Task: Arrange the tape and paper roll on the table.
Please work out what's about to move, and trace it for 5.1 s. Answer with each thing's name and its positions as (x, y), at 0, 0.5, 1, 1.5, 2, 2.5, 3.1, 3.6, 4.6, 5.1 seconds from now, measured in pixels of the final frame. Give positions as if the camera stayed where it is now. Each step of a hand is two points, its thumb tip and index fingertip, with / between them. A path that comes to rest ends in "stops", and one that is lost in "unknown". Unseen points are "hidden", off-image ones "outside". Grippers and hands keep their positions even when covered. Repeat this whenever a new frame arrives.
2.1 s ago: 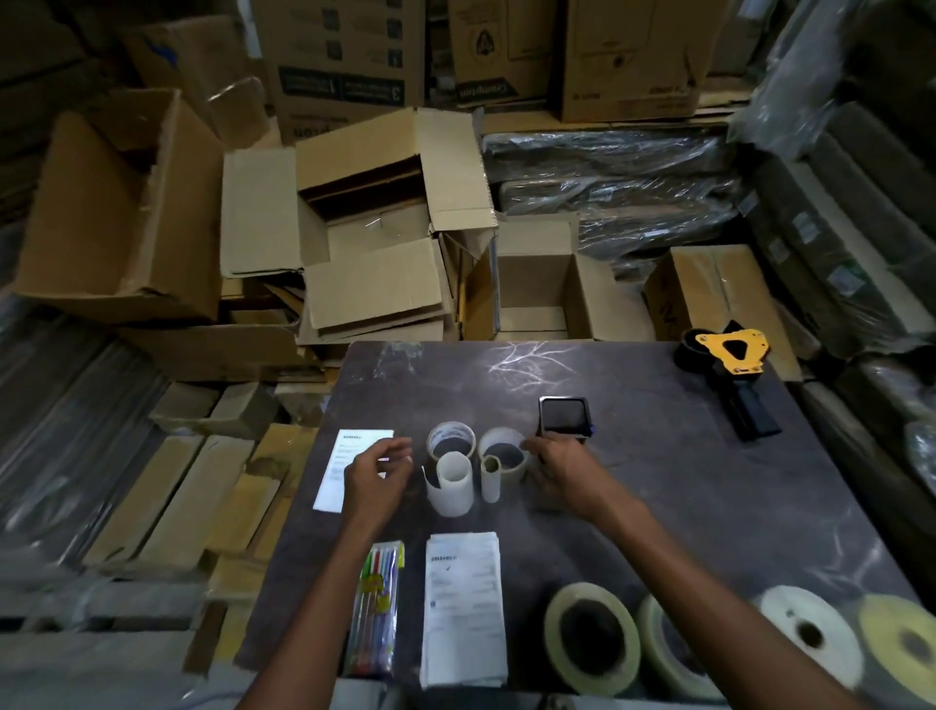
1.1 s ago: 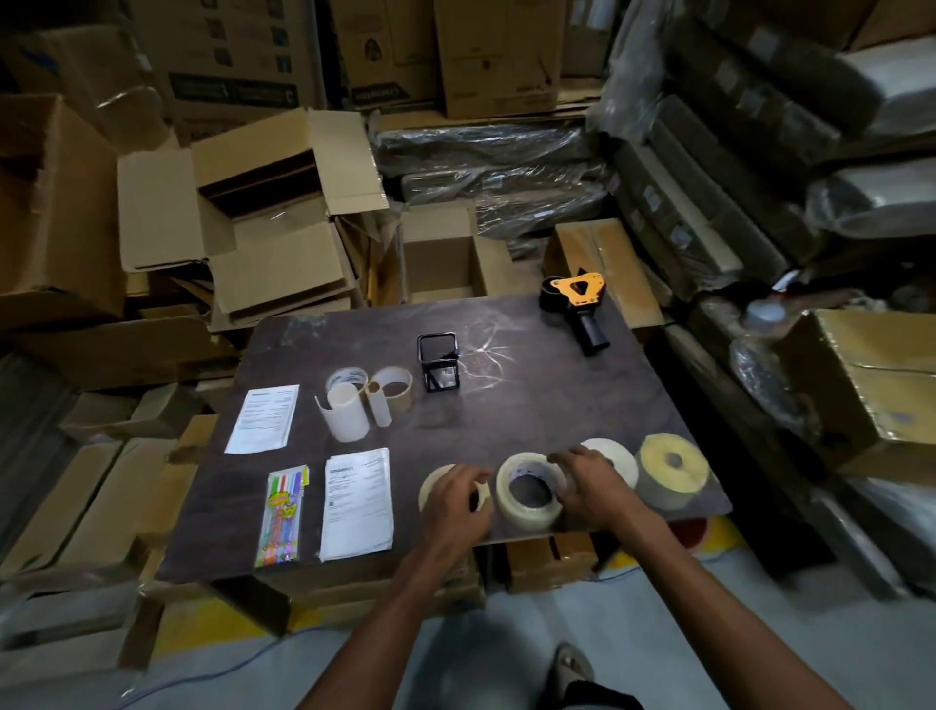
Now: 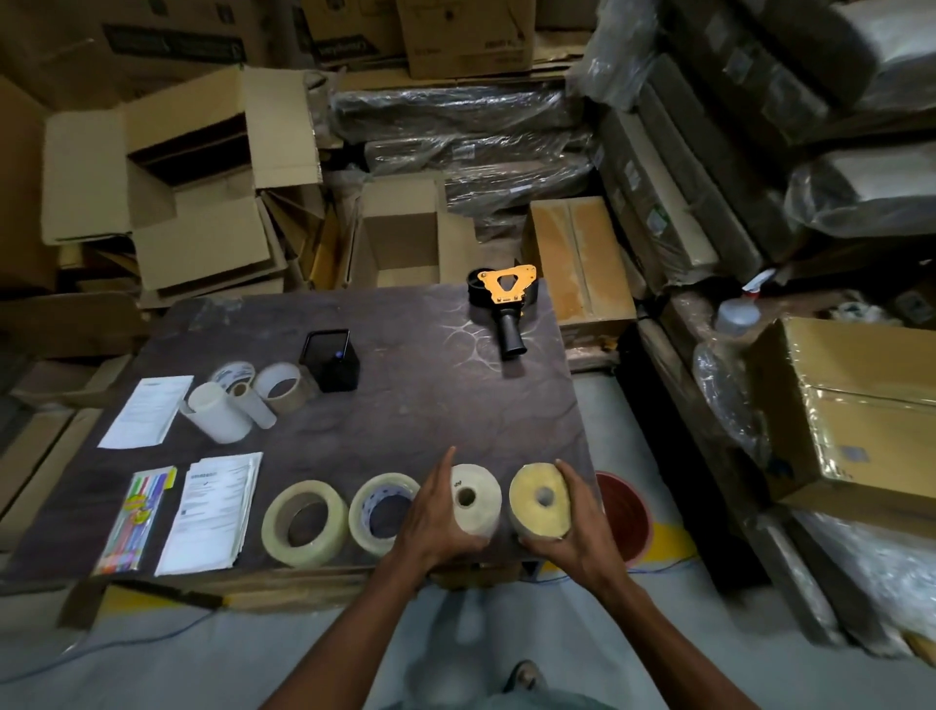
white label roll: (472, 501) (470, 487) (321, 424) (116, 436) (82, 364) (130, 303) (175, 298) (183, 298) stops
yellow label roll: (540, 501) (537, 482) (425, 413) (228, 418) (171, 332) (194, 290) (234, 294) (242, 295) stops
left hand: (495, 542)/(451, 449) (485, 530)/(456, 451) (338, 465)/(297, 399) (121, 475)/(75, 407) (90, 384)/(49, 337) (131, 315)/(105, 282) (172, 301)/(161, 285) (185, 305)/(166, 282) (126, 315)/(131, 308) (273, 484)/(271, 452)
right hand: (520, 542)/(559, 463) (514, 527)/(547, 448) (390, 469)/(430, 379) (168, 476)/(212, 373) (121, 370)/(157, 288) (155, 310)/(183, 256) (200, 306)/(230, 268) (203, 308)/(241, 269) (197, 331)/(214, 307) (332, 485)/(351, 460)

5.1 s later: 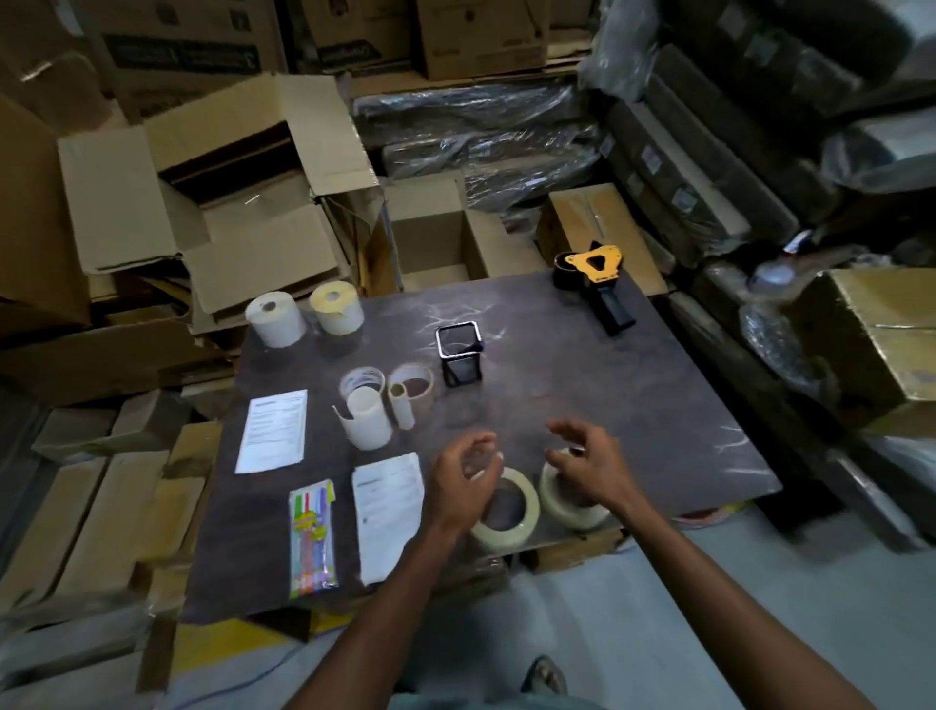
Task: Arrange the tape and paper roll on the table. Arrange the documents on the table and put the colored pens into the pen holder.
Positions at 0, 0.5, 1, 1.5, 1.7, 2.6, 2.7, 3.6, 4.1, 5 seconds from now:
tape roll with brown core: (503, 509) (504, 504) (500, 490) (404, 327) (383, 277) (408, 295) stops
tape roll with white printed core: (573, 495) (579, 489) (578, 476) (511, 316) (481, 263) (462, 283) stops
left hand: (507, 466)/(495, 436) (547, 544)/(477, 465) (544, 515)/(488, 459) (437, 347)/(385, 298) (411, 289)/(366, 250) (431, 294)/(397, 279) (432, 294)/(397, 278) (383, 298)/(385, 292) (355, 344)/(362, 335) (370, 561)/(360, 522)
right hand: (550, 461)/(554, 436) (572, 541)/(598, 462) (563, 511)/(596, 438) (497, 351)/(529, 284) (465, 292)/(494, 235) (452, 297)/(472, 262) (452, 298)/(472, 262) (493, 306)/(504, 277) (480, 320)/(479, 300) (410, 541)/(417, 509)

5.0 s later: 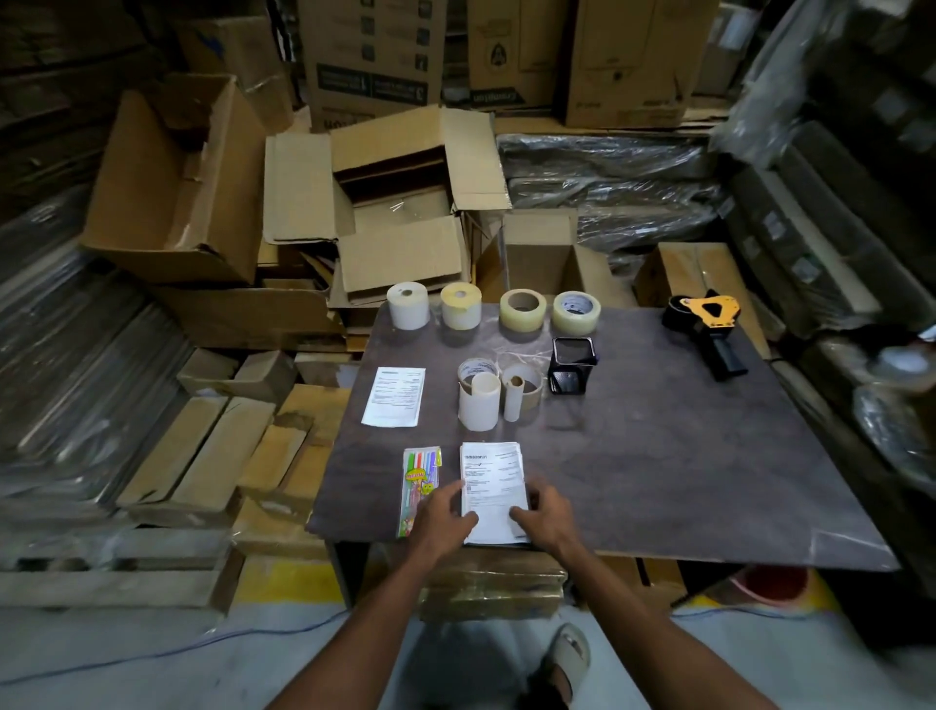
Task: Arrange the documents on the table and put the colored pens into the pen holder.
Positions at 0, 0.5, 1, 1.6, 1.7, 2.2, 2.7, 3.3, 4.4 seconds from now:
stack of printed documents: (493, 490) (494, 493) (494, 492) (499, 480) (498, 474) (520, 457) (522, 454) (519, 452) (525, 470)
left hand: (474, 519)/(467, 486) (482, 528)/(467, 485) (482, 530)/(469, 488) (488, 508)/(467, 457) (491, 486)/(478, 442) (506, 456)/(499, 422) (499, 455)/(487, 419) (499, 452)/(487, 417) (501, 486)/(519, 459)
right hand: (510, 513)/(518, 488) (491, 495)/(521, 471) (496, 489)/(512, 478) (518, 479)/(532, 447) (521, 471)/(530, 444) (548, 440)/(552, 427) (555, 437)/(578, 408) (546, 439)/(579, 395) (549, 484)/(532, 472)

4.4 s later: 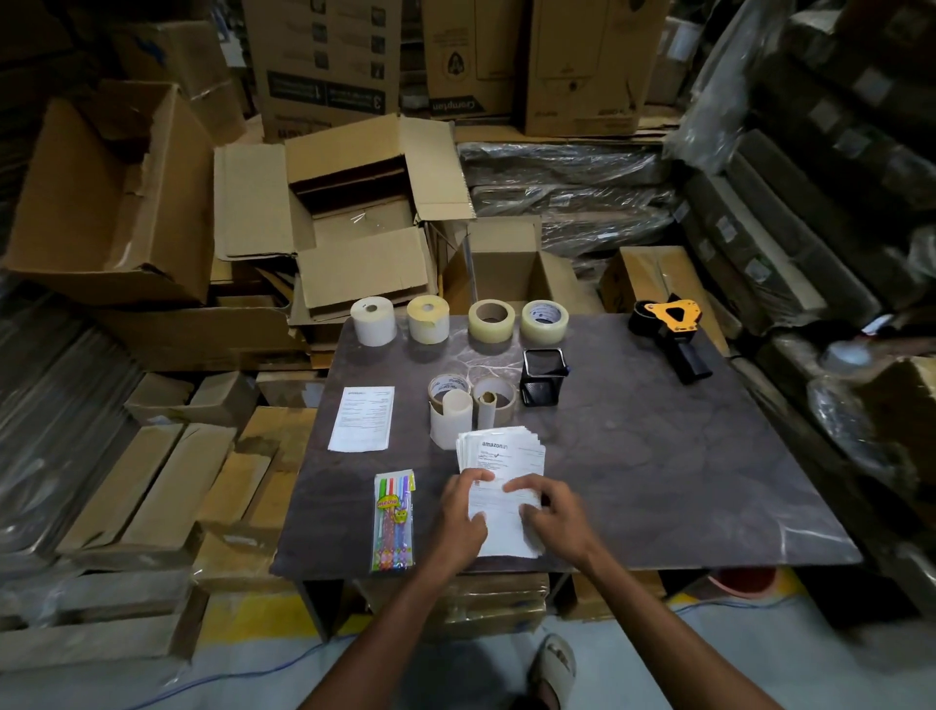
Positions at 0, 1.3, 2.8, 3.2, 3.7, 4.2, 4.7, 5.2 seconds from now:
stack of printed documents: (502, 487) (446, 484) (365, 410) stops
plastic pen packet with yellow header: (392, 520) (392, 520) (392, 520) (392, 520) (392, 520) (392, 520) (395, 522) (404, 502)
left hand: (478, 510)/(495, 482) (416, 508)/(407, 471) (334, 427)/(340, 407) (341, 430)/(343, 409) (332, 429)/(333, 405) (338, 459)/(338, 434) (388, 527)/(378, 499) (404, 546)/(411, 502)
right hand: (527, 505)/(509, 494) (467, 490)/(482, 455) (375, 412)/(379, 397) (370, 421)/(380, 407) (375, 421)/(386, 391) (394, 450)/(386, 431) (414, 505)/(419, 486) (421, 514)/(410, 493)

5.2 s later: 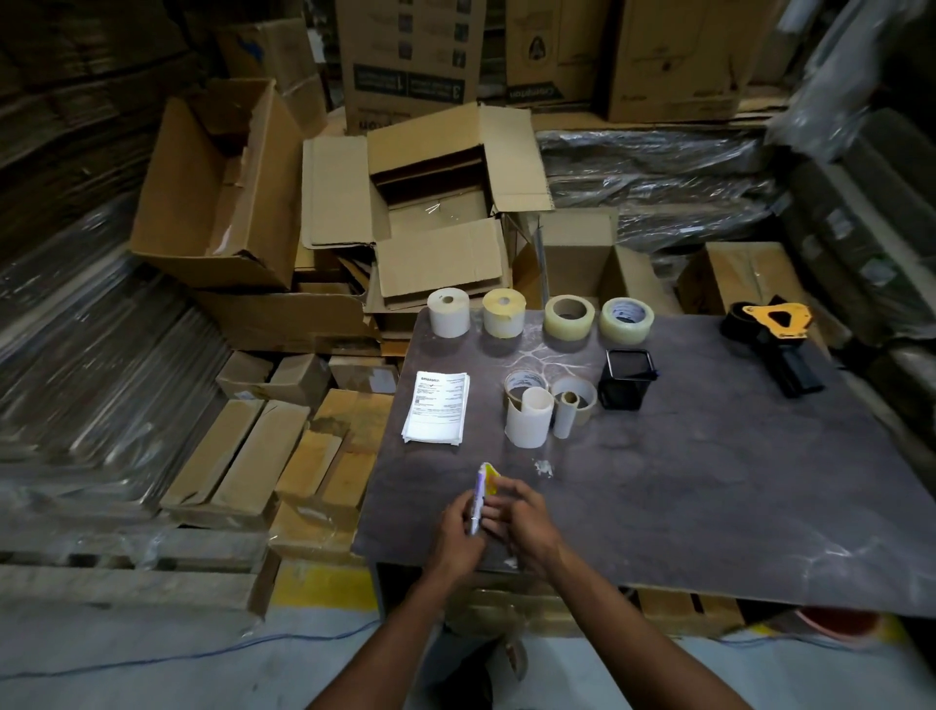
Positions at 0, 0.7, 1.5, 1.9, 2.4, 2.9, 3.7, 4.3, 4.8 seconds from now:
plastic pen packet with yellow header: (481, 498) (537, 498) (703, 503) (713, 509) (689, 518) (730, 508) (771, 456) (795, 435) (762, 433)
bunch of colored pens: hidden hidden hidden hidden hidden hidden (792, 525) (816, 507) (800, 505)
left hand: (481, 542)/(488, 499) (553, 500)/(550, 495) (716, 522)/(663, 460) (724, 525)/(708, 492) (706, 530)/(681, 495) (743, 535)/(749, 486) (767, 443)/(768, 417) (790, 429)/(787, 402) (767, 429)/(755, 396)
right hand: (499, 513)/(489, 490) (563, 541)/(563, 500) (769, 536)/(773, 534) (801, 563)/(796, 556) (789, 566)/(762, 562) (768, 533)/(742, 543) (789, 489)/(749, 497) (830, 481)/(776, 484) (828, 508)/(790, 500)

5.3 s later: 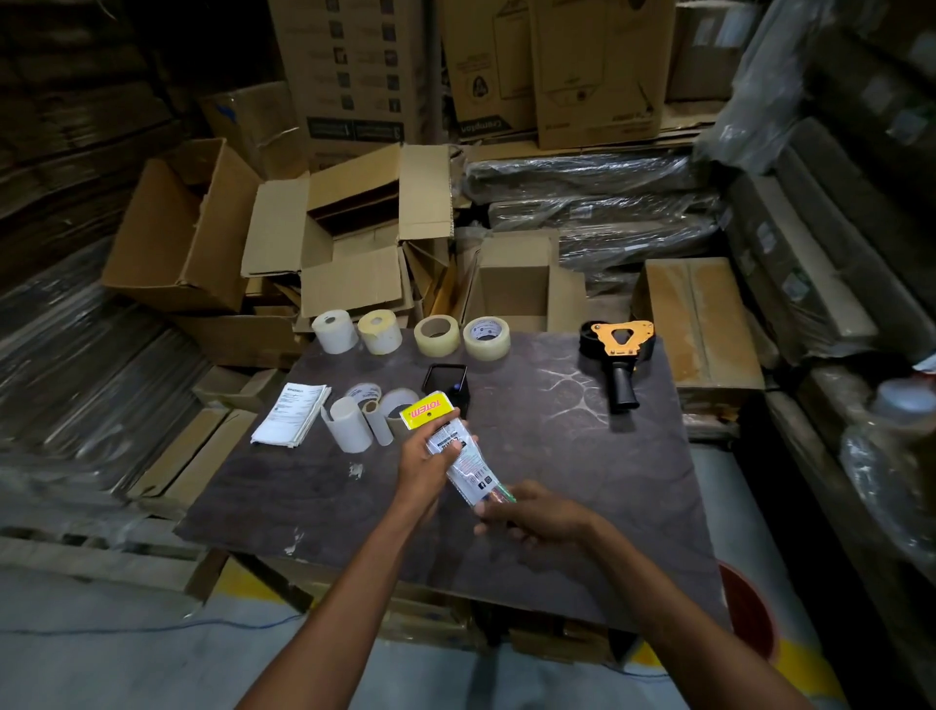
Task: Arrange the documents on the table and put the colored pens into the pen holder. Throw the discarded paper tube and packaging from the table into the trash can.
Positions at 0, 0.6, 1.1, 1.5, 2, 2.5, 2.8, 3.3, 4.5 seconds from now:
plastic pen packet with yellow header: (455, 449) (447, 437) (375, 376) (391, 409) (404, 446) (410, 466) (414, 470) (425, 471) (432, 474)
bunch of colored pens: (499, 501) (486, 519) (466, 463) (467, 410) (469, 330) (456, 342) (444, 367) (447, 374) (447, 374)
left hand: (457, 450)/(458, 421) (447, 432)/(451, 409) (367, 368)/(374, 350) (385, 402)/(395, 379) (402, 437)/(414, 423) (413, 464)/(427, 448) (417, 468)/(431, 452) (413, 473)/(436, 451) (358, 443)/(318, 421)
right hand: (479, 510)/(478, 513) (457, 491)/(452, 500) (449, 457)/(442, 456) (449, 401)/(445, 397) (452, 329)/(452, 327) (436, 342)/(444, 343) (438, 352)/(445, 346) (487, 400)/(478, 399) (425, 484)/(449, 455)

